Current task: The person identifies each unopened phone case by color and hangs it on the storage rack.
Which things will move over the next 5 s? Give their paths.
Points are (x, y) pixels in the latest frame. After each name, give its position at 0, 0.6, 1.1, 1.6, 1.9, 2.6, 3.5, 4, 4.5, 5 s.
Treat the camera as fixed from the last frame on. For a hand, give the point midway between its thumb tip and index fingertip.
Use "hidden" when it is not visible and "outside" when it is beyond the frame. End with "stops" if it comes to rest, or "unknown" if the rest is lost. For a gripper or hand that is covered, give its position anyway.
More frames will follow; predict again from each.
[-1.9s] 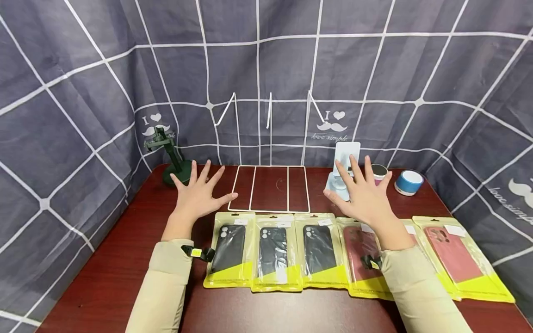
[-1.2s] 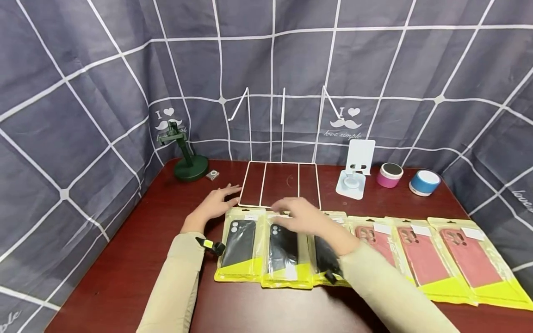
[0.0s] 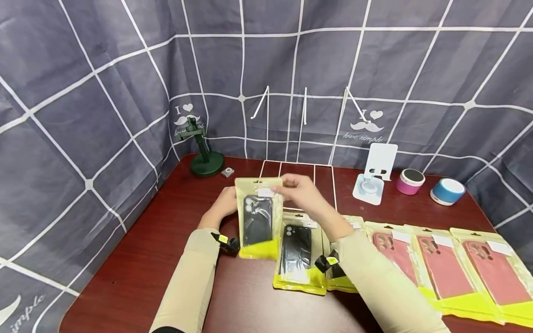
black phone case in yellow package: (259, 218) (316, 157) (311, 152) (305, 134) (305, 126) (311, 126) stops
black phone case in yellow package: (300, 253) (300, 253) (300, 253) (300, 253) (300, 253) (300, 253) (298, 256) (298, 254) (299, 238) (306, 207)
right hand: (277, 189) (328, 122) (324, 120) (323, 108) (325, 105) (325, 161) (311, 227) (313, 220) (318, 203) (328, 187)

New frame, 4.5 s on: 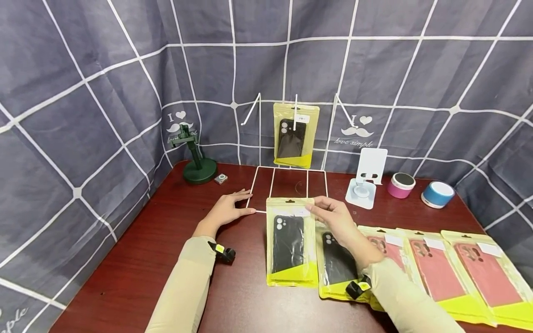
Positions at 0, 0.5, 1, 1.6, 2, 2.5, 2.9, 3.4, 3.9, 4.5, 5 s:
black phone case in yellow package: (291, 242) (297, 212) (296, 180) (294, 160) (295, 148) (297, 140) (299, 138) (307, 140) stops
right hand: (310, 207) (319, 191) (316, 146) (318, 130) (319, 123) (319, 117) (319, 118) (326, 121) (336, 135) (337, 202) (350, 227)

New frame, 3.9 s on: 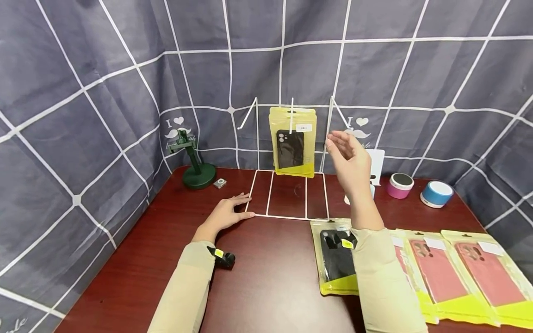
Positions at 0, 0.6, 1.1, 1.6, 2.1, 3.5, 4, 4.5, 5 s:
black phone case in yellow package: (336, 256) (336, 256) (341, 260) (341, 263) (340, 265) (303, 189) (297, 167) (296, 164) (293, 158)
right hand: (331, 137) (334, 203) (349, 228) (351, 231) (350, 233) (320, 161) (313, 139) (310, 137) (310, 132)

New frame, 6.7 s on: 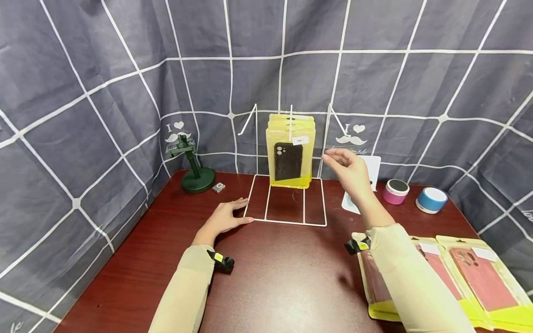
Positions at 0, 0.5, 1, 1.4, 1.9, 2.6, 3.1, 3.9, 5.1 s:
pink phone case in yellow package: (376, 280) (376, 280) (376, 280) (398, 280) (394, 278) (388, 268) (381, 243) (355, 185) (345, 163)
right hand: (328, 155) (364, 200) (386, 234) (388, 238) (390, 237) (392, 228) (394, 206) (378, 158) (364, 131)

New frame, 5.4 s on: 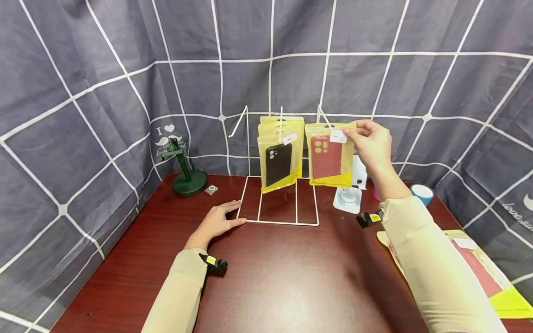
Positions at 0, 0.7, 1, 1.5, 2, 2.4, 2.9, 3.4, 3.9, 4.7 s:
pink phone case in yellow package: (394, 254) (394, 254) (394, 254) (394, 254) (394, 254) (394, 254) (420, 277) (414, 275) (413, 265) (404, 240)
right hand: (350, 128) (351, 129) (356, 136) (367, 156) (395, 197) (410, 228) (395, 238) (397, 247) (407, 239) (403, 223)

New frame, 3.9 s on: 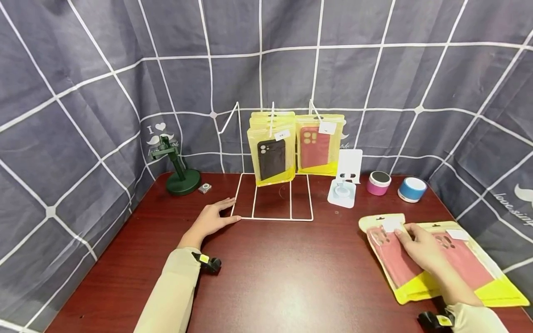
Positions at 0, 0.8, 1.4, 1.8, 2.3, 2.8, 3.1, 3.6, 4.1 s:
pink phone case in yellow package: (397, 257) (383, 232) (354, 187) (334, 171) (327, 167) (323, 157) (320, 153) stops
right hand: (400, 232) (396, 216) (365, 171) (346, 154) (336, 150) (332, 144) stops

